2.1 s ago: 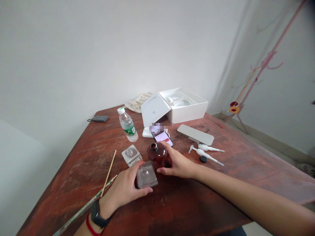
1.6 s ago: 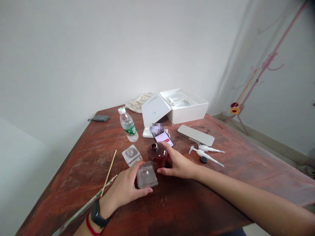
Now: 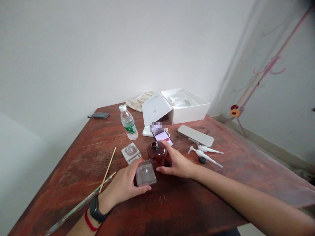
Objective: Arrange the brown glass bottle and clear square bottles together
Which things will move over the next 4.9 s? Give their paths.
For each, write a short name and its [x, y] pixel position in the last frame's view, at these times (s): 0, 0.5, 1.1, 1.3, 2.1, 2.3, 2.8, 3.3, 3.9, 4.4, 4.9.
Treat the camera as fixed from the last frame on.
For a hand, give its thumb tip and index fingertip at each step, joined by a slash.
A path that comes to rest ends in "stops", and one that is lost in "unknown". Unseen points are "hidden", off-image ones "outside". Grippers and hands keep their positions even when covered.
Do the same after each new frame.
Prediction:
brown glass bottle: [157, 153] [158, 153] [158, 153] [158, 153] [161, 155] [162, 155] [163, 154] stops
left hand: [149, 188]/[144, 162] [150, 189]/[145, 163] [150, 188]/[145, 163] [149, 188]/[145, 162] [148, 189]/[145, 163] [149, 189]/[145, 162] [150, 188]/[146, 162] [142, 179]/[145, 161] [130, 173]/[138, 177] [134, 172]/[134, 182] [122, 158]/[122, 150]

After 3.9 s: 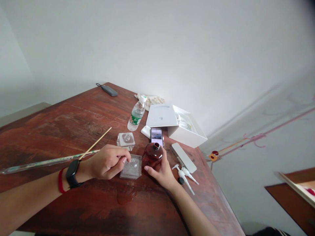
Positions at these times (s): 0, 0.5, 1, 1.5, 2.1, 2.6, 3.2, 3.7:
left hand: [125, 158]/[128, 165] [129, 159]/[123, 167] [123, 140]/[126, 134] [127, 148]/[125, 130] [128, 151]/[125, 133] [128, 150]/[126, 138] [127, 149]/[124, 125] [131, 204]/[147, 163]
right hand: [143, 168]/[156, 145] [144, 169]/[156, 145] [145, 167]/[157, 146] [145, 166]/[157, 145] [161, 164]/[163, 142] unknown

